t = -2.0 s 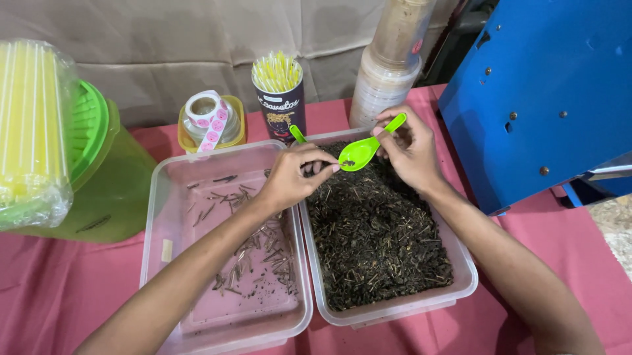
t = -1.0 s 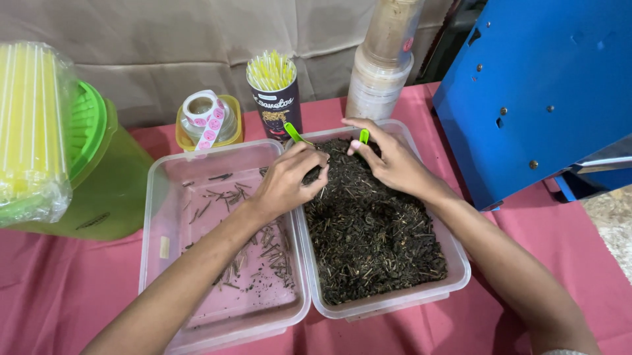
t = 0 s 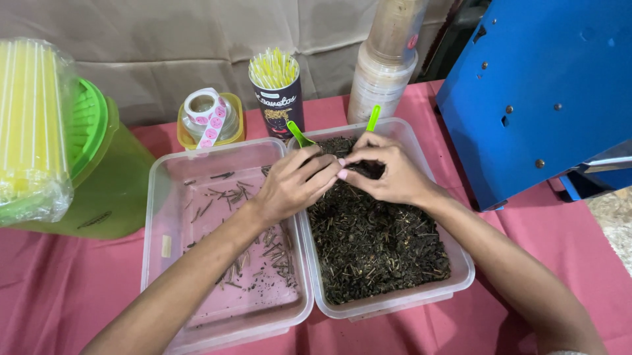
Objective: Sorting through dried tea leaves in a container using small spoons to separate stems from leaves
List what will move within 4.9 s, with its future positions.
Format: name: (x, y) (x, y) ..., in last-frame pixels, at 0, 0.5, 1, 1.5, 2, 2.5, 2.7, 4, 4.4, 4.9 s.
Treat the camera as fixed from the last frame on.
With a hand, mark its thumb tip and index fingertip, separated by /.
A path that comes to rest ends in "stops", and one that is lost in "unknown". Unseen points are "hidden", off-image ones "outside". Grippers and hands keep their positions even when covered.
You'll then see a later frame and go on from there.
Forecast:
green plastic spoon: (370, 126) (370, 126) (370, 126) (370, 126) (370, 126) (370, 126) (366, 135) (362, 141) (367, 145) (366, 148)
thin brown tea stem: hidden hidden (339, 158) (331, 170) (273, 188) hidden hidden hidden hidden hidden
left hand: (335, 174)/(341, 166) (332, 175)/(342, 168) (332, 163)/(335, 160) (327, 175)/(328, 168) (269, 192)/(266, 185) (313, 176)/(321, 171) (329, 169)/(335, 162) (333, 161)/(339, 156) (337, 168)/(346, 159) (332, 172)/(342, 164)
right hand: (341, 175)/(341, 165) (345, 168)/(347, 165) (346, 165)/(341, 161) (341, 174)/(337, 172) (290, 195)/(287, 192) (368, 131)/(390, 146) (362, 133)/(369, 128) (360, 133)/(356, 128) (368, 131)/(366, 127) (368, 135)/(365, 135)

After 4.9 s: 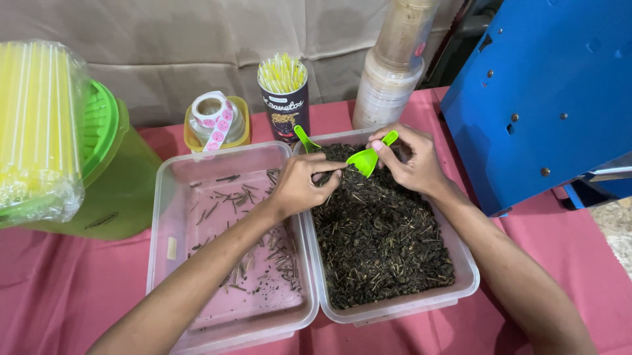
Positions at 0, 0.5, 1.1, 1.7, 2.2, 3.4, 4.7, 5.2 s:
green plastic spoon: (373, 153) (373, 154) (375, 153) (384, 148) (380, 150) (315, 169) (413, 164) (387, 177)
left hand: (338, 176)/(349, 168) (343, 179)/(351, 173) (343, 179)/(348, 175) (337, 164)/(338, 161) (339, 167)/(342, 165) (285, 205)/(288, 199) (316, 220)/(301, 220) (344, 189)/(351, 187)
right hand: (375, 141)/(372, 141) (375, 143)/(372, 140) (377, 140)/(373, 134) (386, 140)/(384, 131) (386, 135)/(382, 123) (314, 148)/(310, 142) (394, 142)/(408, 144) (375, 163)/(366, 152)

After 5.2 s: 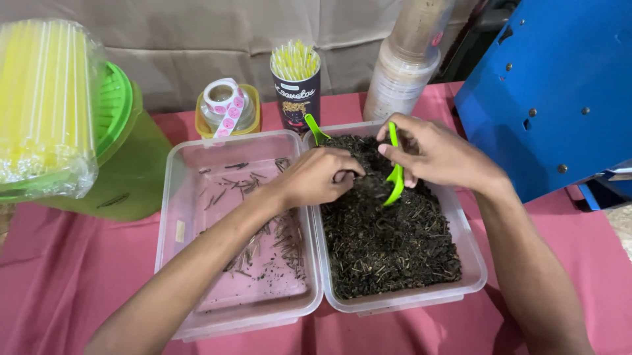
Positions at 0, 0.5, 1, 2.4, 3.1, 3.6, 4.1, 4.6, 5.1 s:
green plastic spoon: (398, 168) (379, 233) (384, 168) (365, 165) (404, 149) (422, 124) (421, 134) (399, 146) (384, 142)
left hand: (353, 179)/(360, 178) (338, 156)/(349, 156) (332, 147)/(340, 150) (329, 150)/(328, 144) (332, 149)/(332, 149) (342, 161)/(347, 162) (341, 163)/(348, 162) (342, 162)/(351, 160) (343, 163)/(353, 159)
right hand: (386, 154)/(377, 142) (372, 227)/(361, 226) (376, 155)/(382, 162) (380, 161)/(375, 167) (413, 162)/(399, 148) (431, 134)/(421, 117) (413, 125)/(423, 128) (386, 133)/(396, 133) (382, 133)/(377, 125)

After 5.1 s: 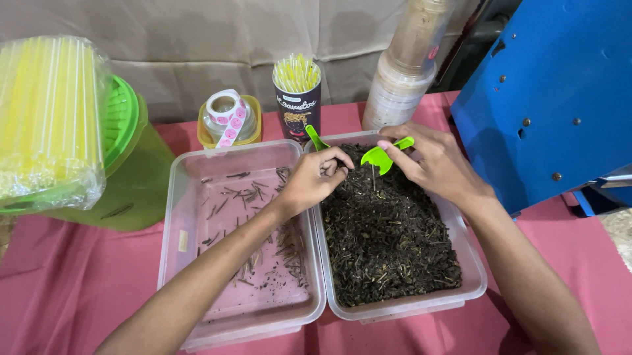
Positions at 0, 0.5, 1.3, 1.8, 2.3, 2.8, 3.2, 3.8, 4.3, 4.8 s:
green plastic spoon: (385, 152) (389, 150) (403, 157) (404, 157) (405, 157) (409, 154) (407, 154) (398, 153) (397, 150) (402, 147)
thin brown tea stem: hidden hidden hidden hidden hidden (391, 176) (389, 173) (373, 174) (367, 178) hidden
left hand: (345, 172)/(354, 169) (345, 173)/(353, 172) (344, 173)/(351, 173) (344, 172)/(351, 172) (344, 172)/(352, 172) (344, 173)/(352, 172) (343, 172)/(351, 172) (362, 194)/(371, 170) (362, 184)/(368, 171) (353, 178)/(360, 173)
right hand: (383, 143)/(378, 136) (386, 144)/(380, 138) (400, 147)/(406, 143) (400, 147)/(408, 145) (399, 146)/(407, 145) (405, 140)/(410, 141) (403, 142)/(400, 136) (396, 135)/(391, 131) (398, 131)/(395, 131) (398, 147)/(399, 144)

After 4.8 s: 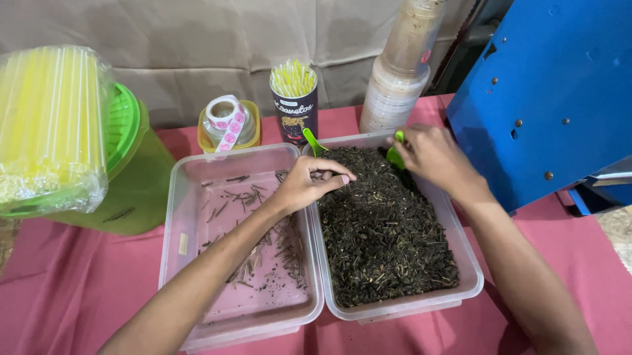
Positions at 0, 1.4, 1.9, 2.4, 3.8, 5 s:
green plastic spoon: (397, 150) (338, 179) (336, 185) (375, 167) (375, 167) (353, 166)
left hand: (349, 181)/(356, 176) (306, 213)/(308, 208) (311, 198)/(317, 191) (324, 179)/(328, 176) (319, 181)/(322, 179) (320, 169)/(325, 168)
right hand: (393, 150)/(394, 147) (337, 161)/(337, 163) (331, 171)/(331, 170) (370, 158)/(380, 157) (377, 176)/(367, 169) (359, 163)/(358, 165)

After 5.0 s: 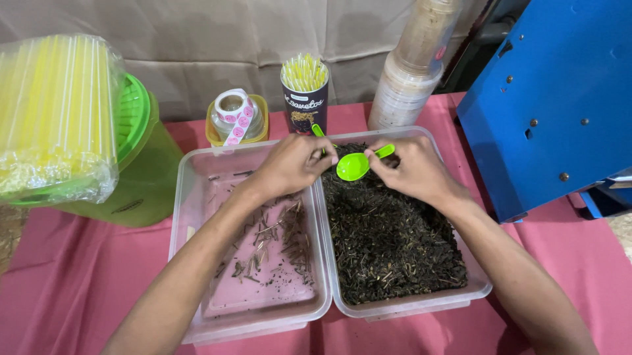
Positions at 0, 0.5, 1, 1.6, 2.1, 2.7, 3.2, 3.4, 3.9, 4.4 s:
green plastic spoon: (363, 161) (373, 149) (376, 148) (366, 159) (351, 174) (363, 150) (403, 133) (404, 143) (396, 152) (402, 146)
left hand: (330, 163)/(335, 162) (329, 165)/(344, 151) (329, 163)/(342, 156) (324, 176)/(318, 176) (303, 197)/(288, 197) (316, 189)/(303, 188) (350, 179)/(353, 176) (355, 178)/(361, 173) (354, 182)/(359, 177) (355, 181)/(355, 176)
right hand: (369, 157)/(369, 160) (383, 141)/(377, 142) (382, 141)/(376, 140) (372, 151)/(369, 154) (356, 166)/(352, 168) (372, 147)/(369, 148) (408, 130)/(405, 130) (409, 142)/(405, 141) (398, 158)/(400, 162) (408, 146)/(408, 149)

